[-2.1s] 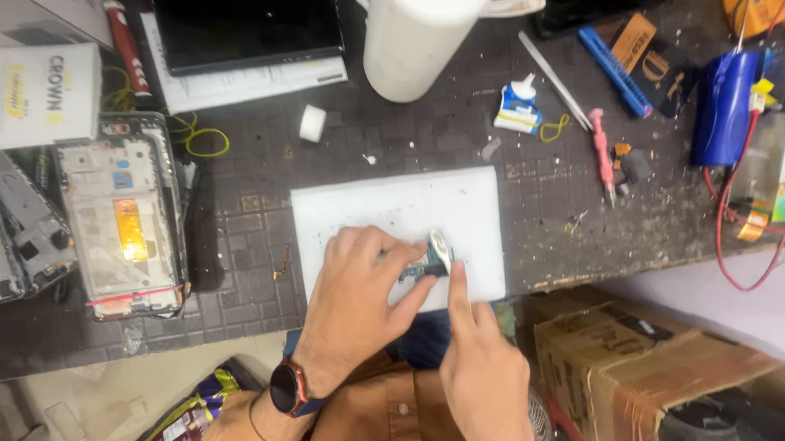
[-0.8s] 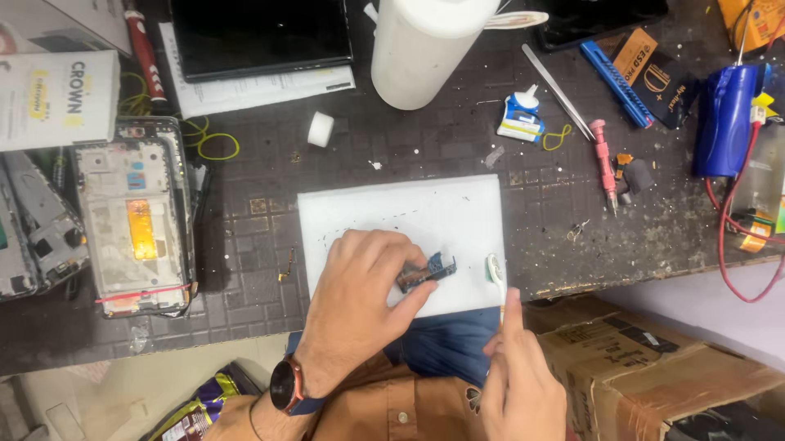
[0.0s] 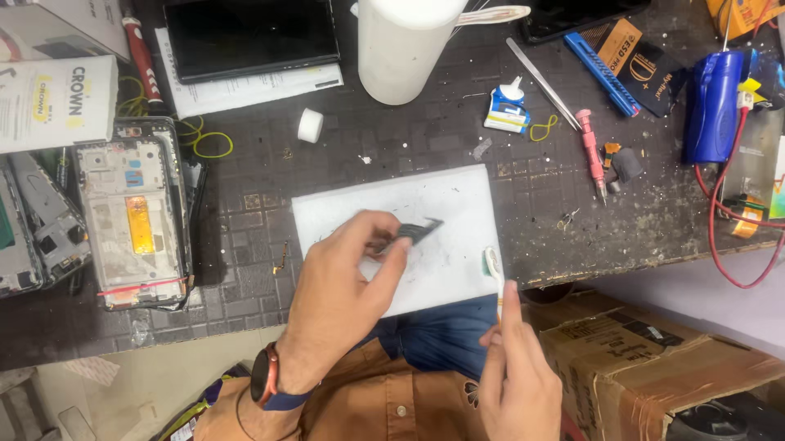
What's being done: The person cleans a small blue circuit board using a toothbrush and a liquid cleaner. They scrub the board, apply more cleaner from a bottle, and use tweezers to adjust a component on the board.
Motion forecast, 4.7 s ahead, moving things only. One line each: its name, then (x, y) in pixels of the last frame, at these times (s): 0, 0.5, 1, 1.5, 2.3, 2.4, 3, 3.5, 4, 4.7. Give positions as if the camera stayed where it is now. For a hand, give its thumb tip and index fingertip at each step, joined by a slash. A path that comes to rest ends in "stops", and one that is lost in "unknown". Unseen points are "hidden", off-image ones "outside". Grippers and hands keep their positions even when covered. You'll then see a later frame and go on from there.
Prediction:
small blue circuit board: (407, 235) (425, 241) (432, 247) (434, 245) (419, 292) (419, 298) (437, 327) (434, 233) (428, 238) (360, 236)
white and orange toothbrush: (500, 293) (469, 298) (447, 270) (450, 267) (434, 309) (434, 315) (431, 352) (432, 264) (455, 265) (449, 292)
left hand: (403, 246)/(398, 234) (419, 247)/(431, 230) (427, 258)/(448, 236) (424, 255)/(446, 234) (416, 300)/(433, 280) (414, 312)/(430, 290) (426, 335)/(442, 318) (420, 254)/(445, 232) (420, 249)/(444, 224) (327, 198)/(375, 236)
right hand: (501, 342)/(514, 283) (477, 349)/(484, 292) (456, 325)/(459, 265) (452, 321)/(458, 262) (449, 347)/(447, 290) (448, 352)/(448, 297) (423, 334)/(427, 286) (442, 318)/(444, 257) (456, 317)/(468, 260) (448, 330)/(458, 280)

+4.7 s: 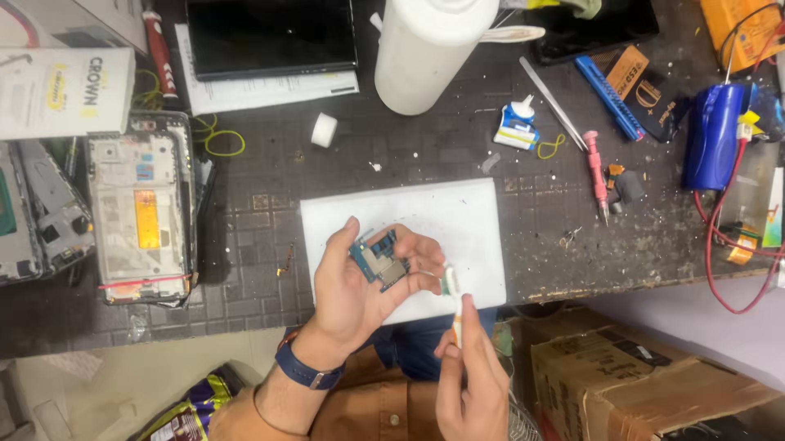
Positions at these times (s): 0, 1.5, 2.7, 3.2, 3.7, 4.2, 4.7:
small blue circuit board: (380, 257) (383, 274) (377, 274) (375, 272) stops
white and orange toothbrush: (457, 312) (394, 301) (401, 315) (398, 310) (391, 303) (390, 295) (385, 289)
left hand: (351, 221)/(394, 257) (370, 235)/(399, 264) (369, 236)/(390, 257) (365, 235)/(384, 255) (364, 234)/(385, 257) (369, 238)/(394, 256) (341, 219)/(394, 257)
right hand: (455, 349)/(466, 301) (414, 356)/(398, 306) (424, 366)/(401, 314) (421, 359)/(396, 310) (418, 354)/(392, 308) (417, 348)/(392, 302) (410, 341)/(388, 295)

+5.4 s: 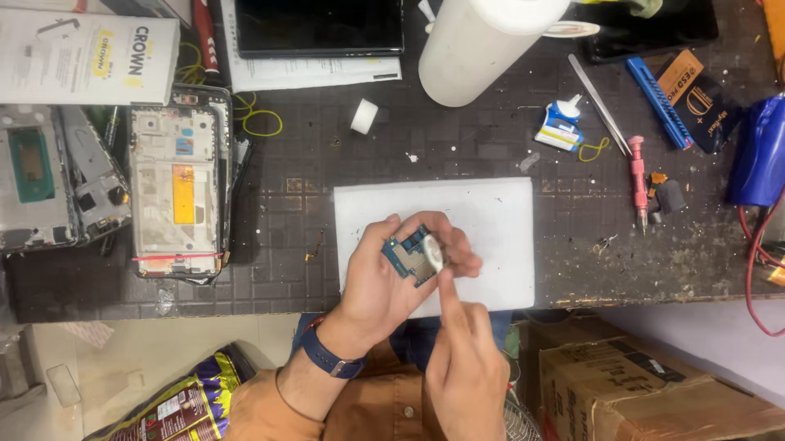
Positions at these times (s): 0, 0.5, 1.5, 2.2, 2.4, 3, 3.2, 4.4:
small blue circuit board: (411, 255) (399, 259) (396, 259) (435, 276) (460, 278) (461, 271) (464, 274) (468, 269)
white and orange toothbrush: (442, 273) (423, 282) (414, 277) (485, 256) (508, 255) (511, 260) (488, 278) (470, 284)
left hand: (396, 217)/(446, 228) (378, 233)/(424, 228) (378, 237)/(427, 244) (408, 240)/(465, 218) (418, 262)/(447, 206) (448, 307)/(437, 250) (452, 304)/(446, 258) (451, 296)/(448, 258)
right hand: (449, 331)/(446, 278) (427, 336)/(431, 285) (406, 341)/(417, 286) (456, 287)/(456, 284) (484, 291)/(472, 285) (491, 279)/(512, 259) (484, 320)/(497, 269) (473, 346)/(478, 287)

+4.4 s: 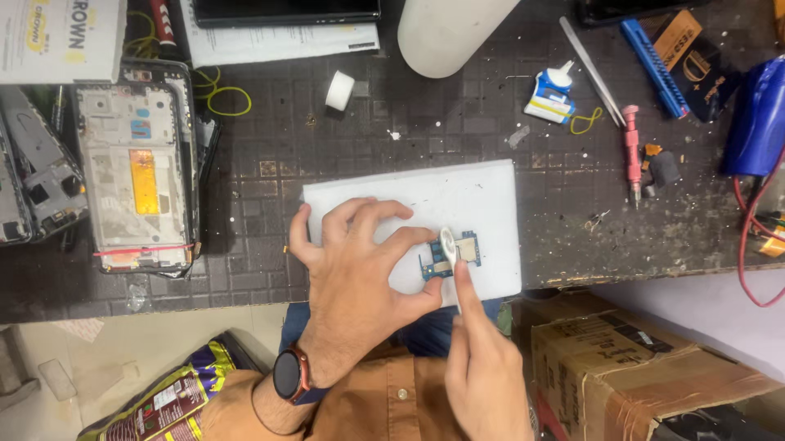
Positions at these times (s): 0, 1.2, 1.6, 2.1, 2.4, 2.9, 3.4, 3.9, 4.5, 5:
white and orange toothbrush: (456, 268) (457, 272) (456, 268) (487, 297) (453, 277) (456, 274) (462, 285) (463, 286) (457, 280) (464, 292)
left hand: (435, 284)/(430, 244) (436, 287)/(432, 243) (437, 287)/(433, 242) (437, 287)/(431, 243) (437, 285)/(429, 242) (440, 282)/(431, 240) (440, 285)/(433, 243) (438, 277)/(430, 237) (438, 276)/(430, 237) (404, 230)/(401, 181)
right hand: (461, 331)/(465, 271) (466, 328)/(467, 271) (464, 326)/(465, 268) (485, 344)/(500, 288) (457, 319)/(462, 264) (461, 318)/(461, 265) (469, 325)/(468, 268) (471, 324)/(467, 271) (470, 321)/(467, 266) (474, 331)/(470, 270)

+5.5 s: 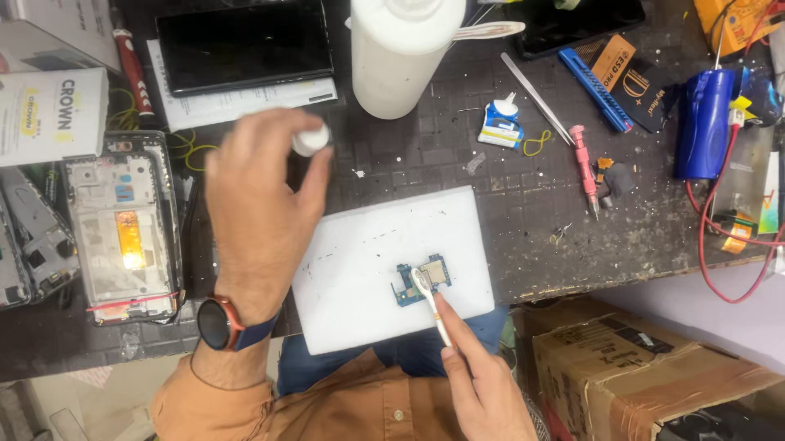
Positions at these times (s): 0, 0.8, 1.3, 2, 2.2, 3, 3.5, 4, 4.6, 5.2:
white and orange toothbrush: (437, 315) (430, 312) (431, 313) (434, 316) (429, 316) (424, 301) (423, 295) stops
small white bottle cap: (310, 138) outside (417, 8) outside stops
left hand: (326, 156)/(314, 129) outside (457, 36)/outside (413, 332)/(400, 284) (411, 324)/(397, 278) (408, 307)/(392, 266) stops
right hand: (451, 349)/(444, 299) (447, 339)/(437, 299) (451, 339)/(440, 301) (447, 336)/(437, 295) (445, 358)/(438, 305) (441, 358)/(430, 292) (438, 347)/(431, 285) stops

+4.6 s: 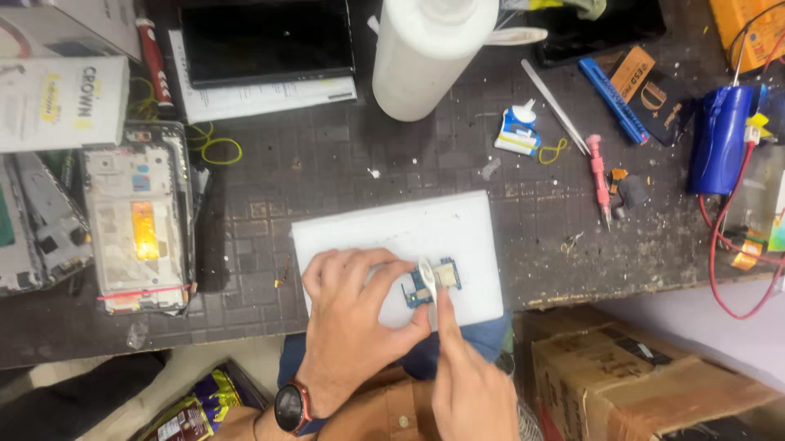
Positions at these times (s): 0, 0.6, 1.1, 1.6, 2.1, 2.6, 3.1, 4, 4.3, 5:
white and orange toothbrush: (434, 299) (433, 294) (434, 292) (433, 303) (436, 306) (452, 324) (442, 324) (440, 325) (440, 326) (458, 316)
left hand: (422, 308)/(406, 268) (423, 308)/(408, 268) (422, 309)/(406, 269) (421, 306)/(406, 268) (421, 308)/(407, 268) (420, 308)/(407, 267) (419, 309)/(407, 270) (420, 310)/(405, 269) (413, 311)/(407, 268) (403, 311)/(406, 266)
right hand: (448, 354)/(445, 288) (445, 353)/(445, 286) (446, 351)/(447, 284) (448, 361)/(444, 297) (452, 363)/(445, 298) (459, 373)/(463, 314) (454, 373)/(455, 319) (454, 369)/(454, 316) (454, 370)/(453, 317) (457, 368)/(463, 317)

